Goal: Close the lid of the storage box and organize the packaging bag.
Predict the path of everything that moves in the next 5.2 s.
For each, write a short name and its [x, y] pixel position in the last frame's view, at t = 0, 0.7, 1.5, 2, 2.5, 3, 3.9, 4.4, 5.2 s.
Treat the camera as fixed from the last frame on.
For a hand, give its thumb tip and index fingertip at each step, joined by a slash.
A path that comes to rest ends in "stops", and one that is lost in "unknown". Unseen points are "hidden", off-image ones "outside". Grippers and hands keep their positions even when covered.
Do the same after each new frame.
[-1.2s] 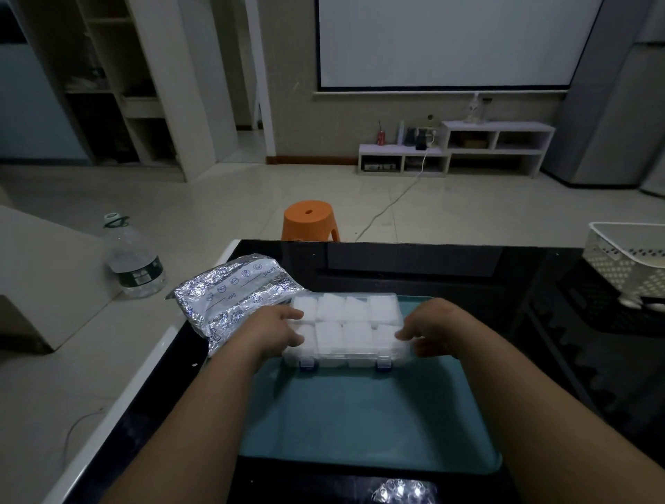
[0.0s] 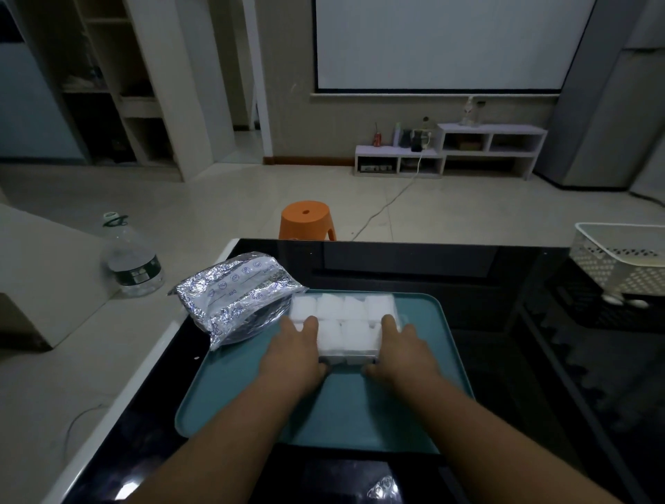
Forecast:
clear plastic storage box with white pads: [343, 327] [342, 324] [343, 326] [341, 324] [380, 314] [393, 313] stops
silver foil packaging bag: [236, 295] [236, 295] [236, 295] [236, 295] [236, 295] [237, 292] [354, 282] [335, 297] [335, 274]
left hand: [332, 368]/[312, 325] [325, 353]/[308, 317] [310, 348]/[307, 316] [280, 336]/[286, 323] [332, 348]/[348, 333] [269, 329]/[272, 316] [303, 290]/[312, 283] [278, 253]/[281, 249] [275, 260]/[256, 265]
right hand: [362, 368]/[381, 326] [368, 352]/[382, 326] [373, 348]/[389, 335] [357, 330]/[364, 315] [369, 334]/[370, 323] [381, 318]/[379, 319] [387, 284]/[385, 273] [390, 248]/[397, 246] [397, 288]/[405, 274]

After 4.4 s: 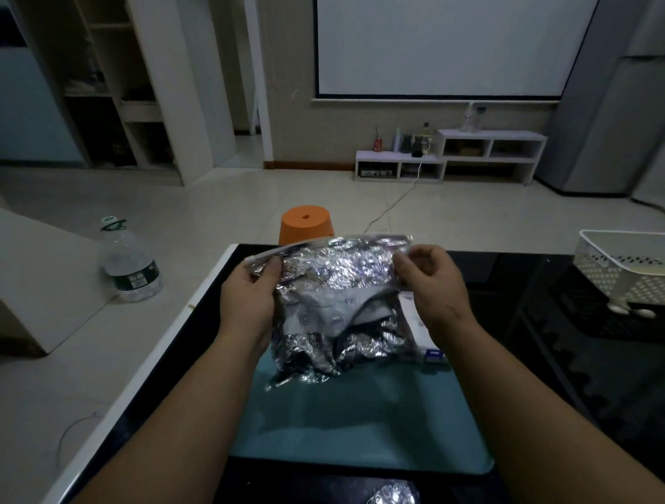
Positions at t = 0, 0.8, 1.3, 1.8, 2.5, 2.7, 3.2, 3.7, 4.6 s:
silver foil packaging bag: [335, 307] [335, 283] [343, 273] [341, 273] [335, 290] [325, 281] [276, 306] [262, 320] [258, 315]
left hand: [276, 260]/[280, 257] [273, 267]/[253, 273] [287, 311]/[297, 258] [290, 309]/[293, 258] [283, 304]/[279, 294] [277, 323]/[278, 303] [222, 328]/[233, 299] [232, 330]/[235, 315] [247, 358]/[254, 357]
right hand: [391, 256]/[398, 254] [399, 297]/[407, 283] [412, 304]/[400, 267] [401, 295]/[399, 256] [382, 296]/[380, 259] [370, 292]/[373, 260] [320, 319]/[318, 301] [303, 343]/[308, 322] [287, 383]/[304, 386]

